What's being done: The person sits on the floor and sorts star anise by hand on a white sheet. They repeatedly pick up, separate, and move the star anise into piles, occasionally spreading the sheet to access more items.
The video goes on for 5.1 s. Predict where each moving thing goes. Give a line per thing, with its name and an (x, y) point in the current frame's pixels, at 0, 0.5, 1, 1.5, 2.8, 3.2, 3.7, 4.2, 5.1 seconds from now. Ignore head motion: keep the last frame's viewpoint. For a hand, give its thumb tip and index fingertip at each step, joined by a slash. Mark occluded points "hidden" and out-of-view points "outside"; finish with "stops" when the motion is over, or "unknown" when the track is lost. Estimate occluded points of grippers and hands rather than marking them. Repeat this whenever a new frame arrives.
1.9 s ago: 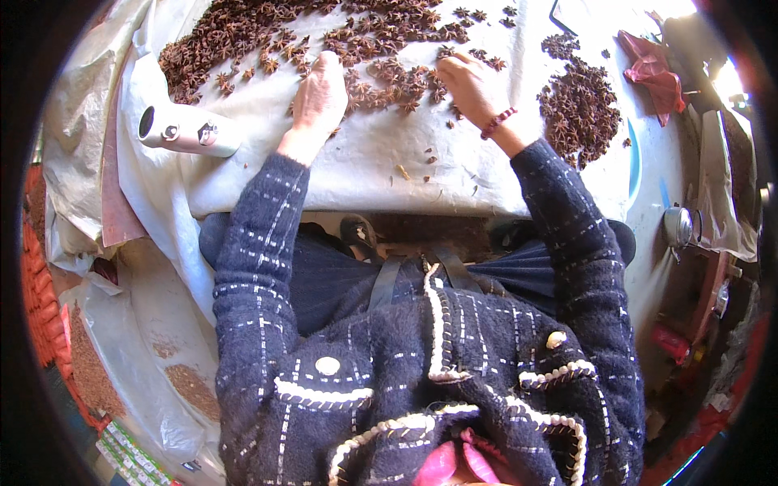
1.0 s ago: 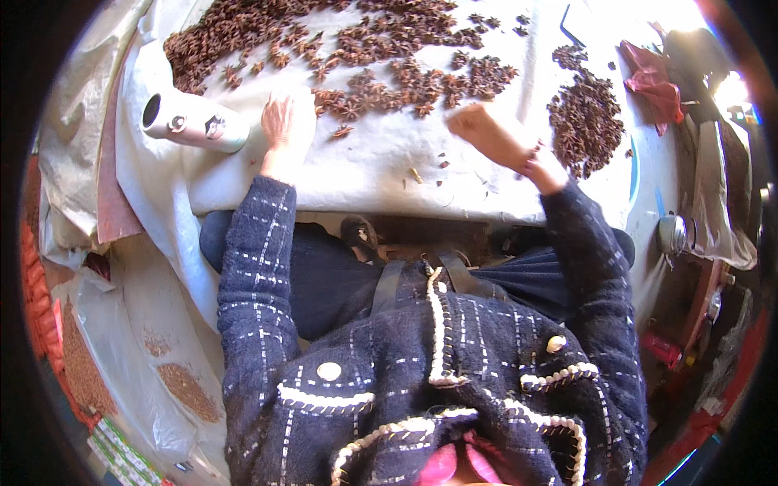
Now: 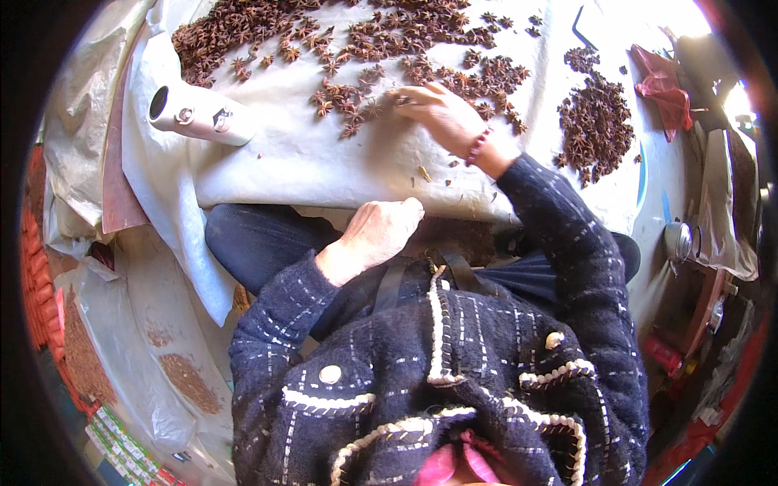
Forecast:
left hand: (415, 210)/(410, 209) (353, 86)/(348, 83) (364, 160)/(360, 158) (364, 114)/(368, 109) (357, 123)/(363, 105) (348, 112)/(357, 105) (355, 93)/(358, 84) (365, 84)/(362, 82) (364, 157)/(365, 147)
right hand: (423, 112)/(404, 106) (485, 112)/(478, 100) (371, 102)/(385, 101) (411, 129)/(411, 125) (526, 105)/(520, 96) (484, 58)/(488, 63) (500, 74)/(490, 66) (497, 65)/(495, 60) (480, 98)/(477, 95)

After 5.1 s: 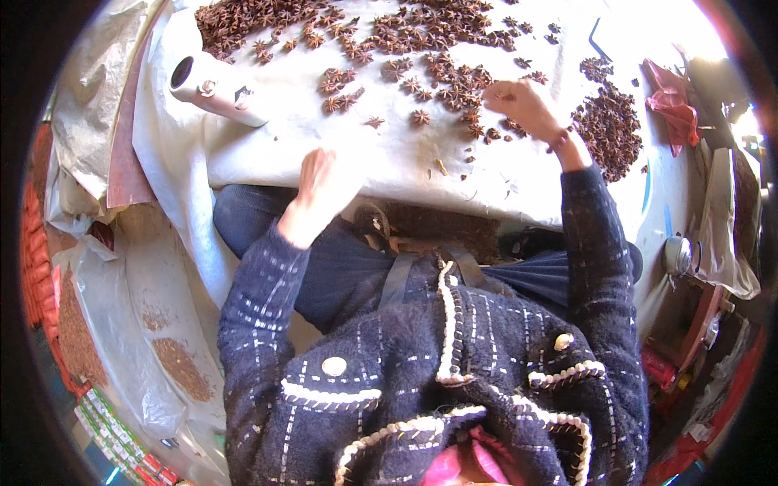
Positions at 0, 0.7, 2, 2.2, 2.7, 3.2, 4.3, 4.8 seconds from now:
left hand: (371, 150)/(372, 139) (375, 126)/(380, 112) (418, 92)/(416, 88) (419, 109)/(421, 101) (457, 104)/(459, 100) (464, 101)/(464, 99) (424, 130)/(437, 121) (411, 116)/(417, 112)
right hand: (490, 97)/(488, 94) (509, 111)/(507, 98) (489, 126)/(478, 116) (529, 124)/(522, 112) (540, 121)/(534, 113) (505, 107)/(504, 103) (445, 239)/(439, 233) (479, 136)/(476, 128)

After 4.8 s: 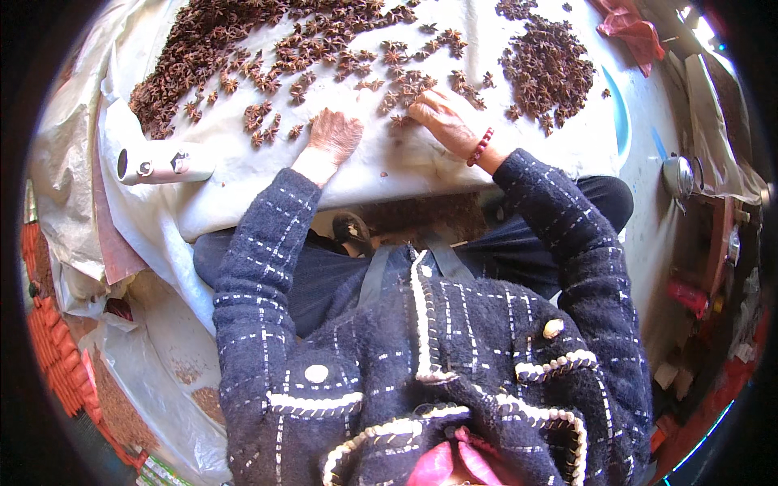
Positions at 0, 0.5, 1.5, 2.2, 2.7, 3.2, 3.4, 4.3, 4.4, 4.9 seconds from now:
left hand: (350, 119)/(355, 113) (420, 209)/(408, 210) (315, 102)/(306, 83) (310, 91)/(310, 94) (395, 226)/(400, 218) (340, 110)/(341, 108) (303, 82)/(307, 79) (292, 70)/(290, 73) (280, 78)/(279, 83) (276, 82)/(278, 88)
right hand: (423, 116)/(417, 109) (442, 45)/(443, 49) (401, 111)/(384, 98) (391, 55)/(387, 54) (356, 70)/(367, 67) (379, 60)/(383, 57) (388, 46)/(393, 43) (372, 68)/(365, 65) (363, 55)/(363, 56) (342, 64)/(348, 60)

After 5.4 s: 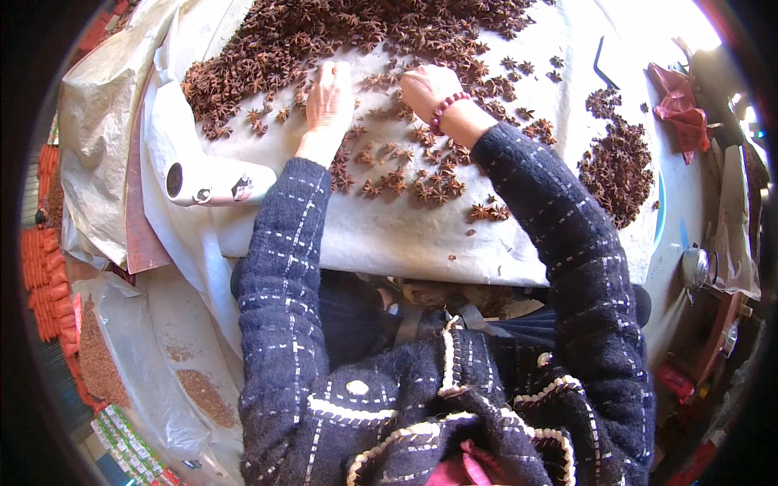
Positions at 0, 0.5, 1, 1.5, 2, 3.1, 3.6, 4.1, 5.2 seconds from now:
left hand: (341, 77)/(343, 73) (355, 91)/(353, 81) (343, 93)/(339, 80) (372, 76)/(379, 64) (368, 71)/(369, 68) (366, 57)/(369, 60) (458, 293)/(458, 290) (475, 163)/(470, 166) (482, 277)/(482, 267)
right hand: (408, 89)/(413, 94) (427, 87)/(421, 83) (383, 92)/(390, 95) (453, 193)/(442, 187) (470, 112)/(451, 102) (487, 45)/(485, 49) (506, 45)/(515, 49) (551, 160)/(547, 164) (508, 82)/(508, 74)

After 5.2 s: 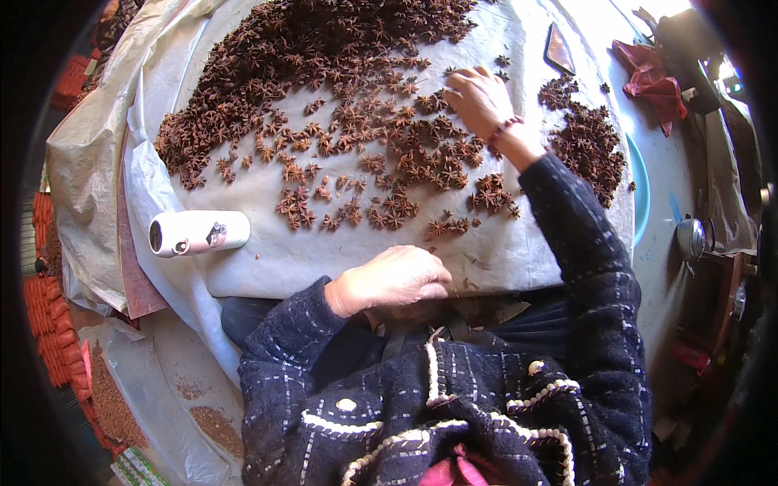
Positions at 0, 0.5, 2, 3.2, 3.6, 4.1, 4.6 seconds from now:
left hand: (442, 294)/(442, 283) (404, 167)/(407, 161) (351, 114)/(349, 112) (345, 96)/(337, 103) (348, 156)/(354, 162) (410, 283)/(415, 274) (285, 140)/(288, 152)
right hand: (447, 94)/(447, 86) (441, 90)/(446, 91) (434, 112)/(420, 106) (429, 113)/(424, 104) (404, 69)/(395, 67) (403, 61)/(397, 59) (433, 69)/(431, 65)

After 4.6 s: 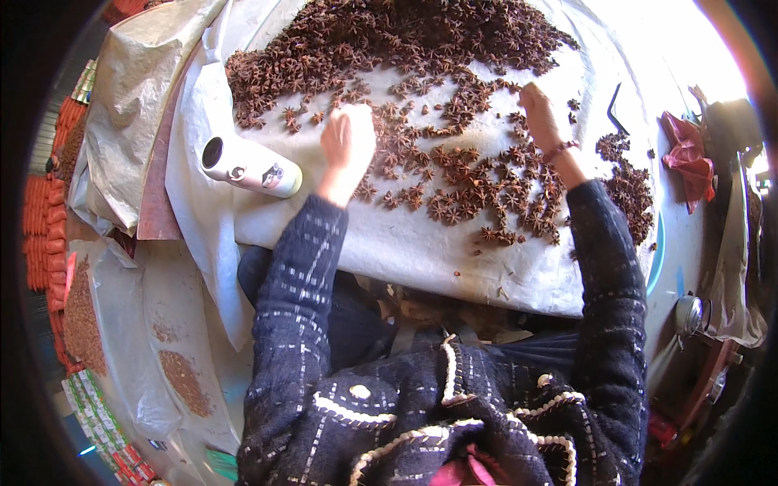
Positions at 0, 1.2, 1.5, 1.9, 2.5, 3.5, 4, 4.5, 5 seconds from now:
small brown star anise piece: hidden (478, 110) (481, 146) hidden hidden hidden hidden hidden hidden
left hand: (365, 111)/(362, 123) (443, 178)/(448, 155) (473, 150)/(482, 138) (459, 70)/(456, 65) (437, 80)/(435, 88) (416, 240)/(421, 233) (376, 160)/(368, 143) (349, 98)/(347, 102) (394, 180)/(395, 177)
right hand: (514, 93)/(513, 89) (472, 102)/(475, 105) (484, 147)/(489, 154) (526, 302)/(513, 291) (495, 133)/(492, 129) (476, 79)/(481, 83) (528, 285)/(513, 280) (509, 277)/(498, 265) (503, 271)/(492, 260)

